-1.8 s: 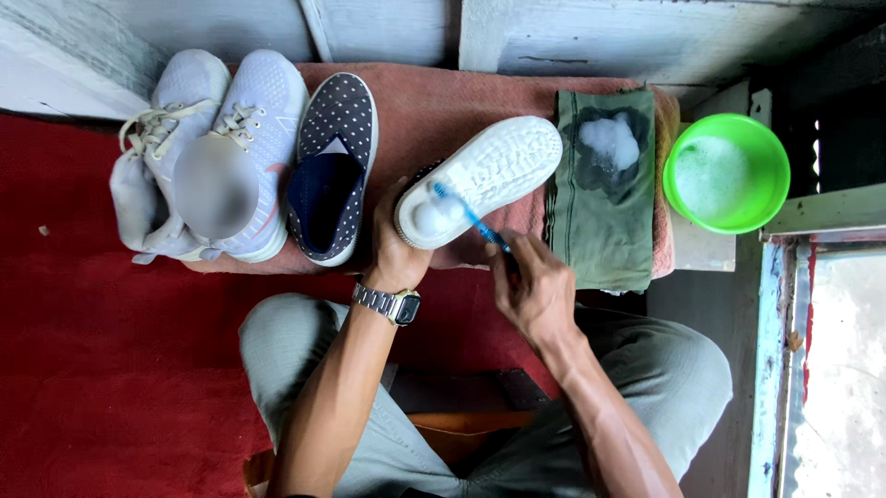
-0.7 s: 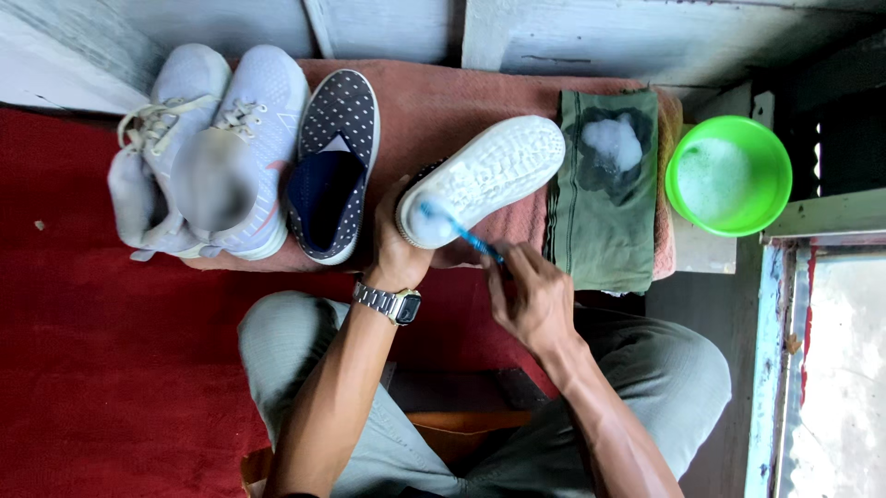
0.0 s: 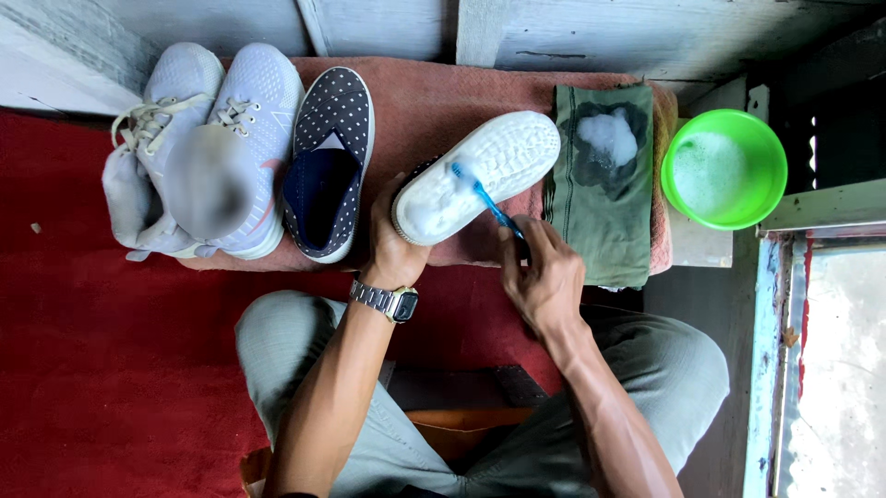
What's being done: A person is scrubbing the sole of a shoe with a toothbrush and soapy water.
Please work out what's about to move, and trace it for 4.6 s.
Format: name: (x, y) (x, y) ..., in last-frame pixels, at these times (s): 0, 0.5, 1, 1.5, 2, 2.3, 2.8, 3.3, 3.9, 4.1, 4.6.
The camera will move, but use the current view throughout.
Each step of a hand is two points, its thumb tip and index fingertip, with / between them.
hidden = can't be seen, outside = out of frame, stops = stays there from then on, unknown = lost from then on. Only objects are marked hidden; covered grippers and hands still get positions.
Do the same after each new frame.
blue toothbrush: (496, 209) (487, 217) (489, 210) (492, 213) (486, 218) (472, 228) (494, 230) (491, 223) (478, 224) stops
right hand: (503, 229)/(504, 228) (499, 235)/(497, 234) (502, 231)/(503, 229) (504, 234)/(506, 230) (497, 238)/(500, 235) (490, 251)/(492, 249) (506, 251)/(508, 246) (501, 243)/(504, 239) (496, 244)/(500, 245) (493, 250)/(496, 247) (501, 249)/(498, 245)

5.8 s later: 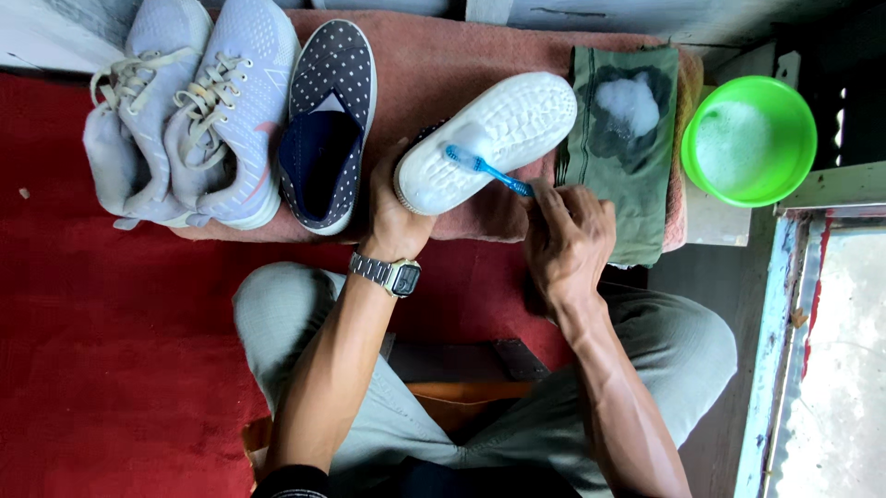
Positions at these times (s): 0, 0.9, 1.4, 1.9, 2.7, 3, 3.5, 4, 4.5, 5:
blue toothbrush: (503, 177) (499, 173) (499, 172) (495, 179) (490, 192) (509, 181) (526, 163) (512, 166) (526, 163) (526, 169)
right hand: (527, 193)/(528, 189) (530, 191)/(525, 187) (531, 192)/(522, 189) (520, 198)/(519, 192) (510, 217)/(509, 215) (531, 209)/(523, 200) (535, 188)/(534, 182) (518, 194)/(520, 186) (535, 186)/(536, 183) (532, 195)/(537, 190)

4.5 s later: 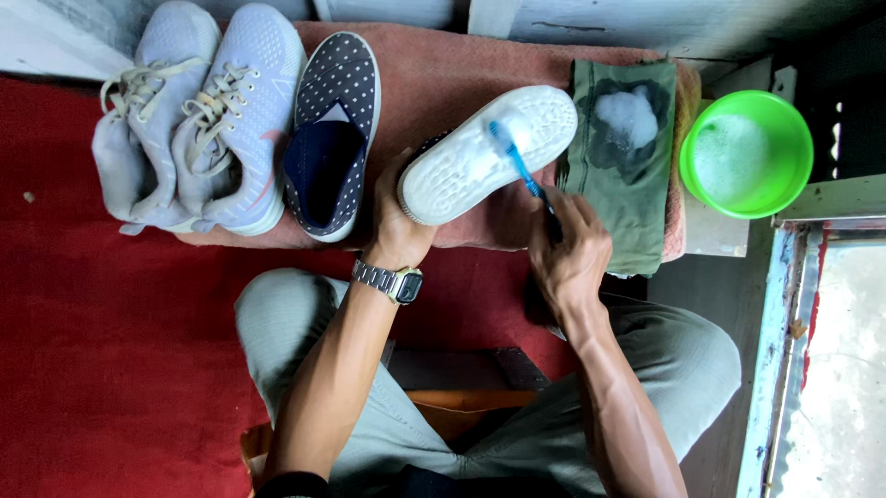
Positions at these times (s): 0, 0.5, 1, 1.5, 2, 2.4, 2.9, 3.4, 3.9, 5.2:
blue toothbrush: (526, 174) (526, 181) (522, 190) (527, 179) (534, 175) (536, 176) (539, 180) (545, 167) (556, 163) (566, 149)
right hand: (536, 198)/(536, 194) (532, 206)/(537, 201) (533, 215)/(535, 208) (531, 202)/(535, 197) (539, 197)/(542, 196) (539, 202)/(542, 197) (550, 204)/(551, 200) (554, 193)/(557, 188) (562, 186)/(565, 181) (571, 170)/(570, 170)

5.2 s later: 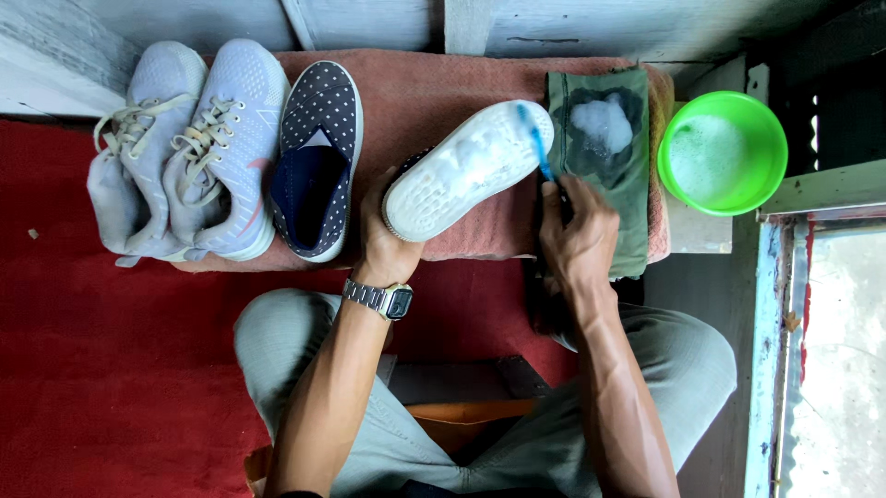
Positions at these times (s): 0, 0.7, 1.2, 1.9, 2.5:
blue toothbrush: (543, 159) (540, 162) (520, 173) (525, 164) (526, 164)
left hand: (389, 168)/(396, 173) (390, 171)/(397, 178) (402, 173)/(409, 179) (388, 167)/(396, 172) (371, 171)/(383, 173)
right hand: (549, 180)/(549, 179) (551, 191)/(552, 184) (530, 200)/(535, 192) (537, 190)/(536, 187) (535, 192)/(536, 187)

